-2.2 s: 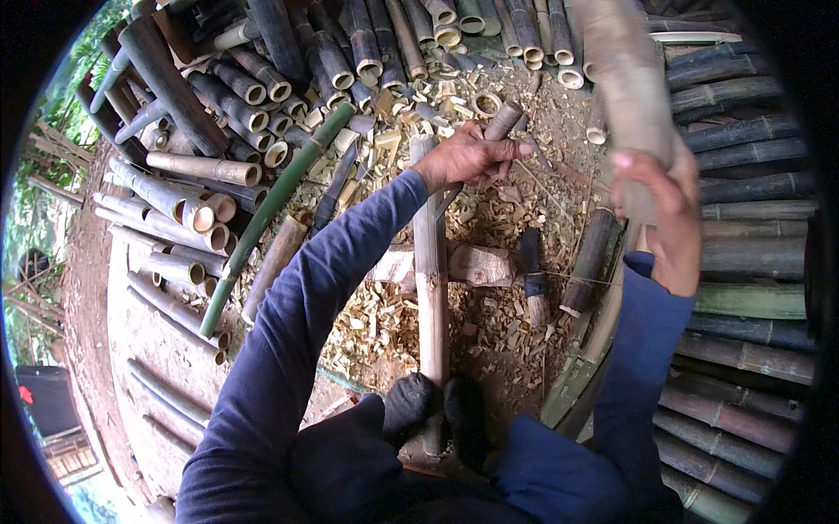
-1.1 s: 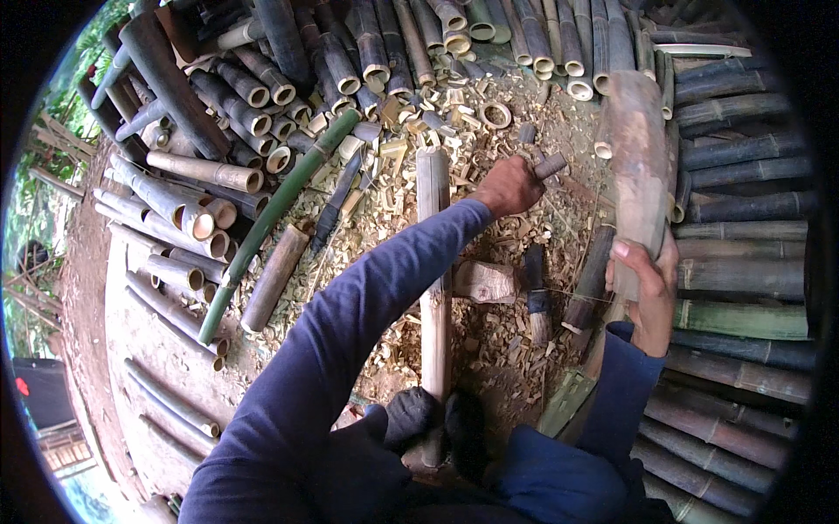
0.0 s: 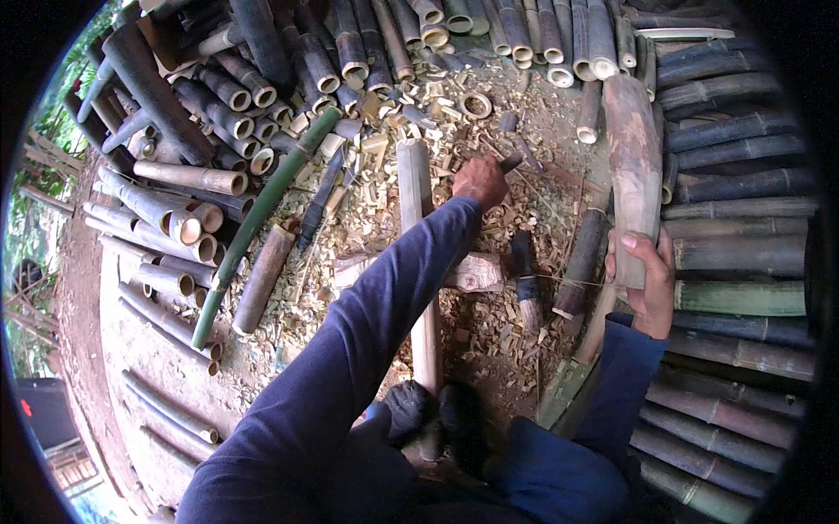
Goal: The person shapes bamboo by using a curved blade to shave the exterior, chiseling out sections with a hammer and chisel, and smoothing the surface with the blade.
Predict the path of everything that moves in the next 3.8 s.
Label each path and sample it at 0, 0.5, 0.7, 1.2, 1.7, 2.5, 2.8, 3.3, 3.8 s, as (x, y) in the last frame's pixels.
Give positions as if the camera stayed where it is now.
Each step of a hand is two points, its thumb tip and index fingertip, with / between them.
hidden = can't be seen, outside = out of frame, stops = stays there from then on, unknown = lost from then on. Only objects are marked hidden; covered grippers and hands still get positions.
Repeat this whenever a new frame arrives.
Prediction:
wooden club mallet: (634, 177) (648, 208) (647, 209) (636, 213) (630, 45) (625, 154) (644, 230) (640, 238) (611, 260)
chisel with wooden handle: (478, 185) (471, 155) (503, 146) (466, 117) (465, 111) (486, 132) (486, 168) (521, 200) (483, 276)
left hand: (501, 176)/(492, 173) (544, 170)/(536, 173) (554, 150)/(536, 154) (513, 99)/(504, 120) (511, 101)/(502, 119) (515, 123)/(505, 128) (513, 162)/(505, 160) (568, 204)/(559, 209) (525, 274)/(518, 289)
right hand: (627, 235)/(626, 214) (644, 258)/(637, 255) (640, 257)/(632, 252) (636, 258)/(624, 256) (612, 92)/(620, 67) (624, 202)/(632, 175) (636, 273)/(636, 265) (627, 300)/(635, 273) (603, 323)/(606, 291)

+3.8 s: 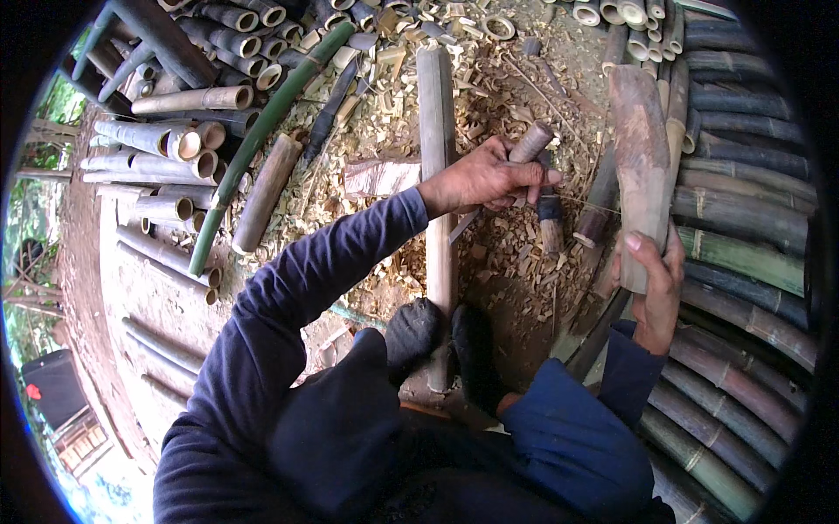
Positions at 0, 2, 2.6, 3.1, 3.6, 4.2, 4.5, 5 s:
wooden club mallet: (641, 173) (700, 192) (675, 201) (665, 214) (790, 258) (579, 172) (640, 174) (561, 136)
chisel with wooden handle: (505, 177) (519, 280) (508, 273) (497, 261) (504, 272) (492, 261) (485, 245) (482, 189)
left hand: (552, 177)/(542, 195) (532, 289)/(542, 273) (549, 301)/(536, 298) (540, 270)/(534, 275) (528, 284)/(520, 286) (523, 278)/(517, 284) (524, 251)/(511, 253) (522, 214)/(524, 207)
right hand: (635, 236)/(635, 208) (689, 249)/(674, 236) (664, 270)/(652, 246) (656, 285)/(643, 261) (709, 298)/(708, 251) (624, 297)/(653, 233) (636, 290)/(655, 221) (578, 246)/(620, 175)

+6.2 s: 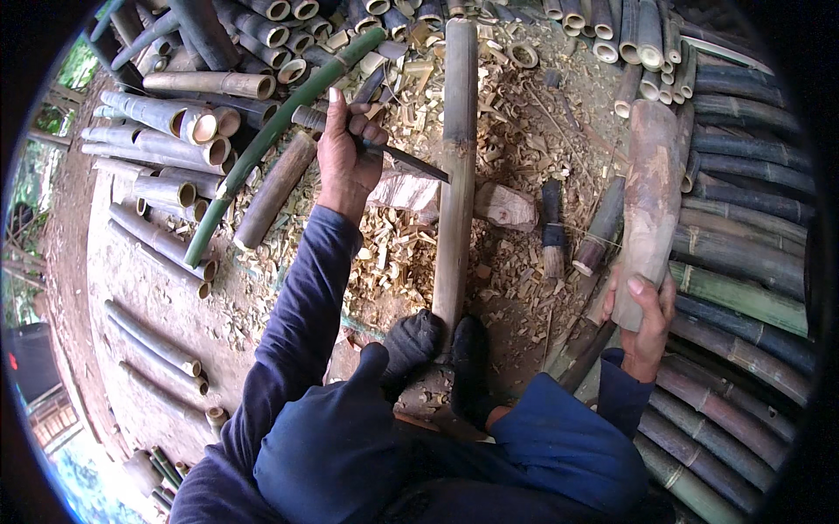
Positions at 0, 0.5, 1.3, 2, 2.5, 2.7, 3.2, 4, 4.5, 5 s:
wooden club mallet: (650, 210) (640, 206) outside (526, 58) (629, 171) (619, 195) (597, 196) (564, 66) (577, 127) (633, 202)
chisel with wooden handle: (367, 141) (380, 133) (460, 98) (423, 120) (462, 229) (373, 166) (383, 204) (455, 192) (379, 215) (374, 251)
left hand: (328, 91)/(360, 109) (360, 79)/(380, 101) (484, 83)/(473, 90) (436, 85)/(437, 104) (476, 187)/(474, 192) (343, 122)/(367, 142) (368, 155)/(384, 179) (496, 175)/(490, 191) (366, 169)/(370, 189) (353, 197)/(369, 222)
right hand: (636, 278)/(631, 250) (629, 278)/(625, 246) (621, 92)/(621, 39) (569, 154)/(573, 81) (626, 244)/(629, 202) (615, 265)/(625, 223) (596, 272)/(608, 226) (594, 217)/(604, 112) (597, 240)/(605, 167) (626, 280)/(640, 229)

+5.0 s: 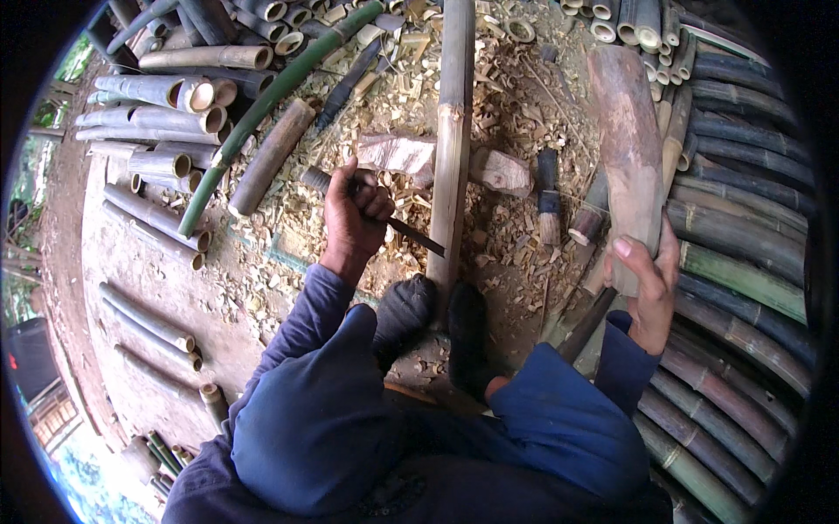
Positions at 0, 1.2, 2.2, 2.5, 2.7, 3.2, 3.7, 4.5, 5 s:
wooden club mallet: (631, 164) (654, 75) (612, 122) (604, 178) (609, 187) (588, 188) (646, 130) (575, 115) (592, 138)
chisel with wooden handle: (371, 211) (457, 198) (388, 210) (448, 226) (433, 190) (387, 232) (435, 233) (454, 237) (403, 227)
left hand: (351, 157)/(366, 182) (487, 185)/(487, 184) (390, 165)/(393, 181) (473, 217)/(466, 216) (450, 167)/(455, 191) (381, 191)/(392, 214) (464, 212)/(454, 234) (485, 213)/(484, 232) (412, 186)/(413, 207)
right hand: (625, 238)/(638, 193) (622, 188)/(630, 89) (615, 225)/(626, 157) (604, 247)/(616, 205) (605, 258)/(615, 219) (592, 266)/(611, 217) (592, 237)/(608, 130) (591, 232)/(600, 128) (593, 239)/(616, 170)

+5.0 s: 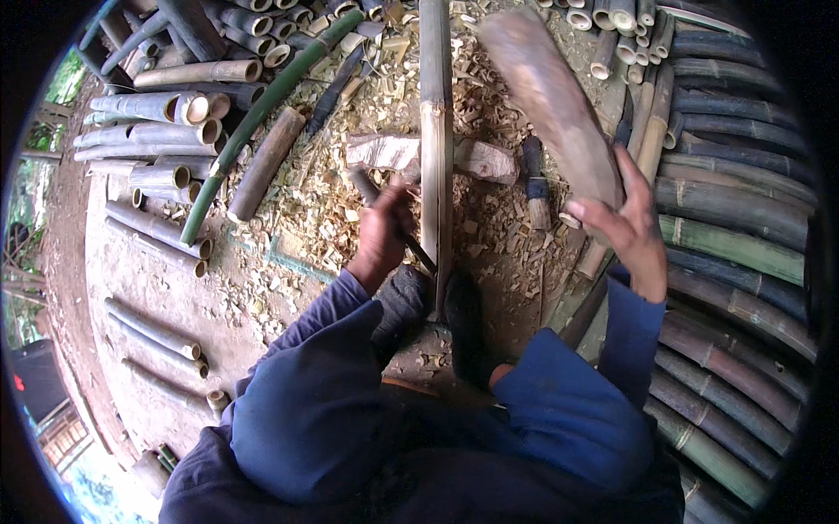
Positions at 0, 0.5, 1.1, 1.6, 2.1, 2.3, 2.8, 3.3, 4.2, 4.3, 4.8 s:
wooden club mallet: (557, 111) (498, 245) (508, 244) stops
chisel with wooden handle: (392, 220) (390, 220) (362, 201) (347, 234) stops
partly shaved bamboo pole: (437, 151) (437, 151) (436, 146) (437, 154) (439, 152) (448, 154) (438, 152) (443, 164) (439, 189) stops
thin bamboo strip: hidden hidden (446, 173) (434, 172) (437, 166) (440, 165) (369, 90) (181, 75) hidden hidden hidden
curved knife with wrapped handle: (535, 170) (535, 170) (535, 170) (535, 170) (535, 170) (535, 170) (535, 170) (535, 170) (535, 171) (554, 177) (534, 211)
left hand: (398, 181)/(401, 201) (388, 181)/(388, 198) (382, 175)/(382, 190) (408, 231)/(403, 219) (444, 189)/(458, 213) (446, 179)/(459, 209) (447, 251)/(450, 245) (249, 126)/(252, 124) (447, 234)/(438, 222) stops
right hand: (572, 209)/(593, 145) (505, 282)/(528, 251) (437, 291)/(453, 292) (419, 298)/(439, 305) (426, 328)/(441, 332) (427, 336)/(438, 338) (454, 298)/(464, 284) (432, 233)/(456, 212) (530, 193)/(550, 168) (548, 175)/(562, 165) (544, 207)/(535, 187)

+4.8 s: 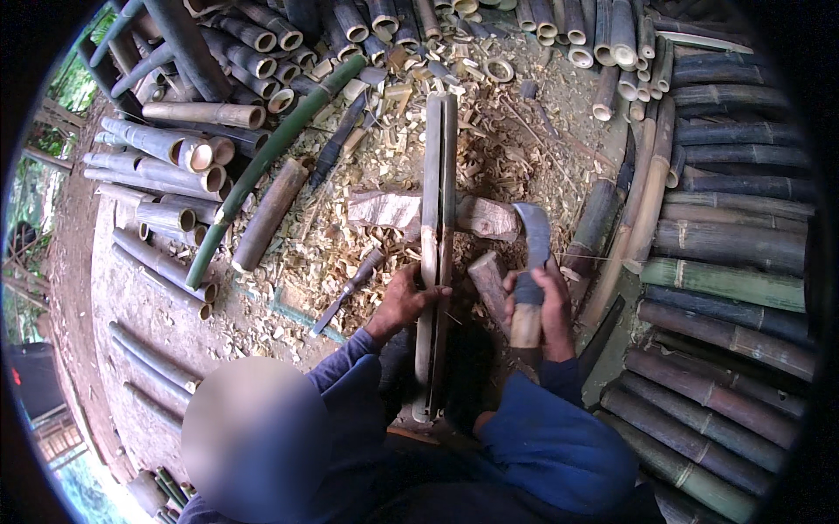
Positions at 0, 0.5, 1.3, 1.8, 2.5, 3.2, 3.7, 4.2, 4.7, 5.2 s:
curved knife with wrapped handle: (532, 271) (562, 263) (473, 292) (464, 243) (474, 163) (465, 283) (459, 285) (459, 284) (469, 274) (456, 277)
left hand: (448, 291)/(442, 277) (448, 290)/(442, 272) (448, 291)/(439, 276) (443, 290)/(436, 275) (448, 292)/(443, 274) (454, 288)/(432, 266) stops
right hand: (543, 266)/(535, 243) (570, 260)/(549, 239) (478, 274)/(459, 269) (465, 220)/(449, 219) (471, 142)/(459, 146) (469, 292)/(468, 263) (456, 290)/(460, 262) (454, 284)/(457, 264) (462, 272)/(463, 258) (461, 292)/(462, 261)

